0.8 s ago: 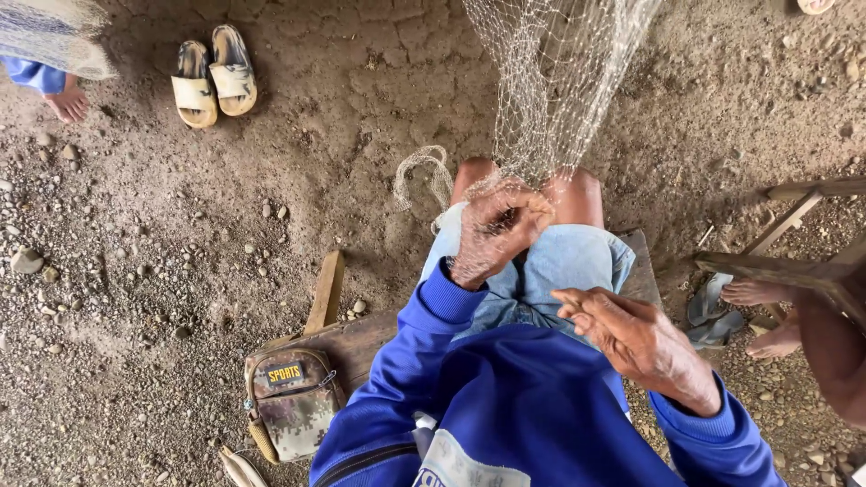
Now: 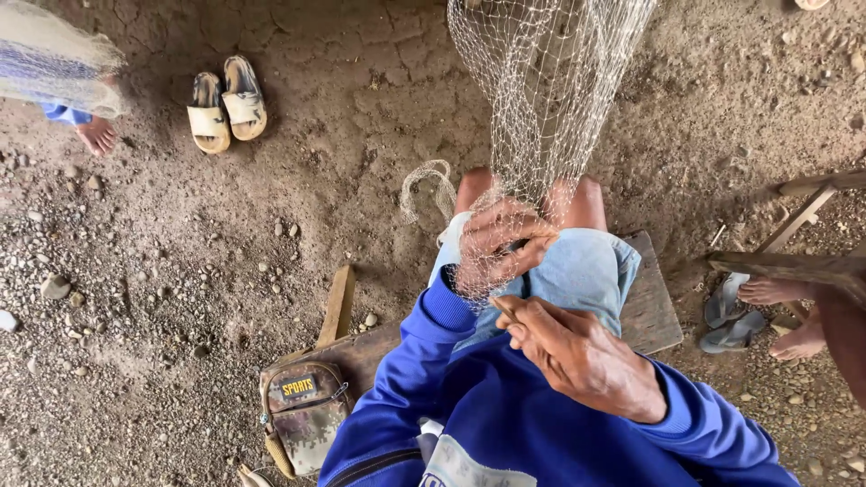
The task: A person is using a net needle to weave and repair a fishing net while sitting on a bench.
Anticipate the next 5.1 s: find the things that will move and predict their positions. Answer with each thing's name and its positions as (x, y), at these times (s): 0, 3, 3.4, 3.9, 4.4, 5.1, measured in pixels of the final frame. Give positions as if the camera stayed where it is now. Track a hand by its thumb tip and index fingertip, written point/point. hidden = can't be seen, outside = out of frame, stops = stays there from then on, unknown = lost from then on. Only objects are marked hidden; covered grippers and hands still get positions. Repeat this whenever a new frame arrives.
wooden net needle: (509, 313) (590, 152) (553, 185) (537, 345) (615, 141) (611, 149)
white mesh fishing net: (544, 95) (542, 83) (545, 81) (528, 75) (526, 82) (528, 83)
left hand: (469, 178)/(486, 226) (545, 223)/(536, 225) (532, 227)/(520, 218) (529, 215)/(488, 191) (529, 220)/(520, 226) (533, 216)/(519, 228)
right hand: (523, 335)/(497, 298) (577, 189)/(576, 174) (555, 237)/(537, 220) (551, 376)/(544, 358) (579, 176)/(565, 175) (578, 174)/(569, 171)

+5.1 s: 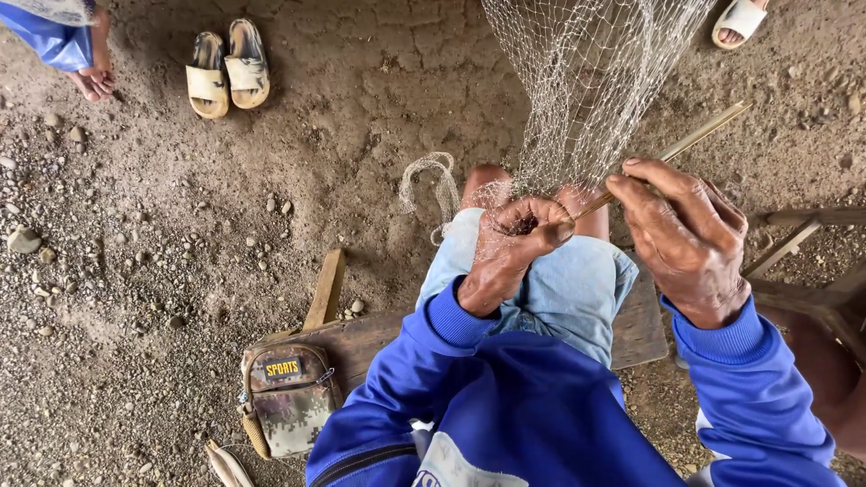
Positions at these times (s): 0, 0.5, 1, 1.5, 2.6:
wooden net needle: (658, 161) (648, 181) (650, 186) (633, 188) (594, 189)
left hand: (571, 221)/(553, 231) (569, 219)/(560, 225) (567, 223)/(561, 227) (566, 222)/(558, 224) (547, 213)/(559, 228)
right hand: (618, 183)/(613, 179) (616, 193)/(609, 190) (628, 188)/(617, 189) (618, 190)/(606, 190) (571, 252)/(603, 194)

